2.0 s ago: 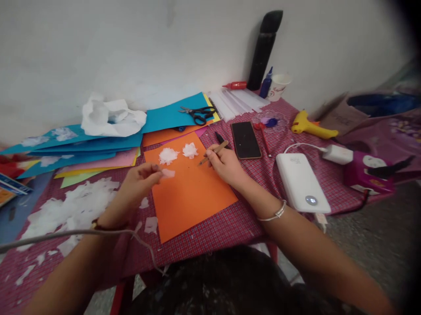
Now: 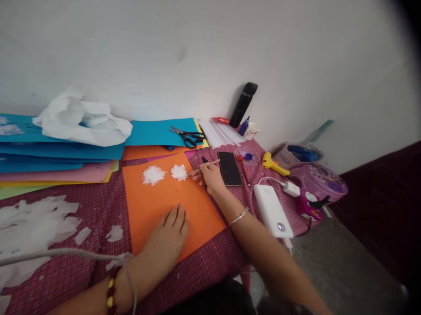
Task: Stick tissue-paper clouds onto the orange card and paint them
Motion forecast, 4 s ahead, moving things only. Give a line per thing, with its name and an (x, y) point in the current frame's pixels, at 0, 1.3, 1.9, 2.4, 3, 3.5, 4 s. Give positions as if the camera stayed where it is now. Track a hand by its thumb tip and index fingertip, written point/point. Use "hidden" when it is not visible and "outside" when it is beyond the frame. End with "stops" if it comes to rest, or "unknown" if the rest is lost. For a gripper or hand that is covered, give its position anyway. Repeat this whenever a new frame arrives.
wooden stick tool: (203, 169) (202, 170) (206, 167) (196, 170) (188, 169) (191, 171) (191, 171)
right hand: (200, 166)/(200, 166) (199, 168)/(198, 170) (201, 164)/(201, 168) (191, 170)/(186, 172) (184, 170)/(179, 169) (187, 170)/(183, 172) (185, 172)/(179, 174)

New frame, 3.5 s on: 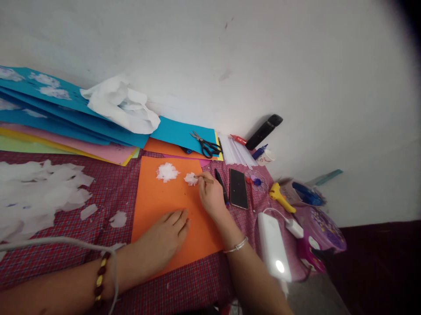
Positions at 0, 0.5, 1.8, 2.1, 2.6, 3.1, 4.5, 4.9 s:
wooden stick tool: (205, 179) (205, 179) (205, 177) (206, 181) (213, 180) (212, 179) (219, 180) (214, 178)
right hand: (202, 177)/(196, 177) (199, 178)/(193, 178) (202, 176)/(196, 176) (202, 178)/(196, 179) (208, 179)/(203, 179) stops

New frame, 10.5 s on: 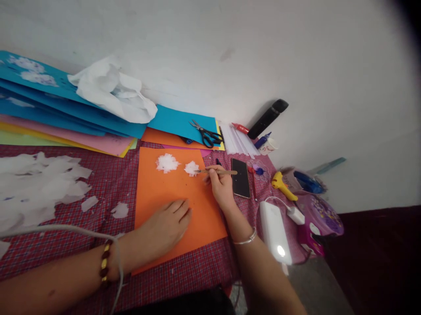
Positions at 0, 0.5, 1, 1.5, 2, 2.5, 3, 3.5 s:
wooden stick tool: (216, 171) (218, 171) (213, 172) (216, 172) (206, 178) stops
left hand: (184, 224)/(192, 212) (183, 224)/(192, 213) (183, 224)/(192, 213) (185, 224)/(192, 213) (157, 209)/(163, 205) (118, 205)/(110, 212) (116, 243)/(130, 226) (82, 225)/(80, 231)
right hand: (211, 168)/(206, 171) (212, 168)/(207, 174) (207, 169)/(201, 174) (209, 169)/(204, 174) (199, 176)/(193, 182) (200, 175)/(194, 179) stops

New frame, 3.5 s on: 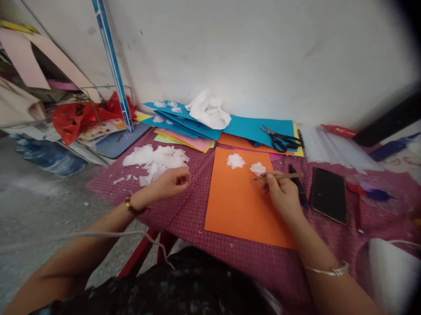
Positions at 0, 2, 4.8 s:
wooden stick tool: (275, 177) (299, 184) (183, 174)
left hand: (186, 184)/(185, 186) (192, 158)/(192, 156) (244, 222)/(251, 224)
right hand: (268, 174)/(261, 178) (293, 177)/(285, 179) outside

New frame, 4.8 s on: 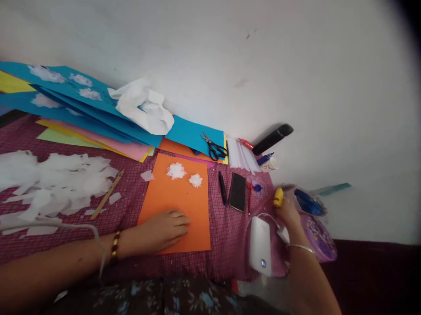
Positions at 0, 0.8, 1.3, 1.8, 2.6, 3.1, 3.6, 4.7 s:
yellow hot glue gun: (279, 198) (239, 209) (199, 221) (191, 220) (207, 210) (206, 219) (205, 216) (206, 212)
left hand: (184, 236)/(190, 235) (177, 263)/(190, 252) (174, 268)/(193, 261) (178, 258)/(195, 251) (179, 262)/(192, 253) stops

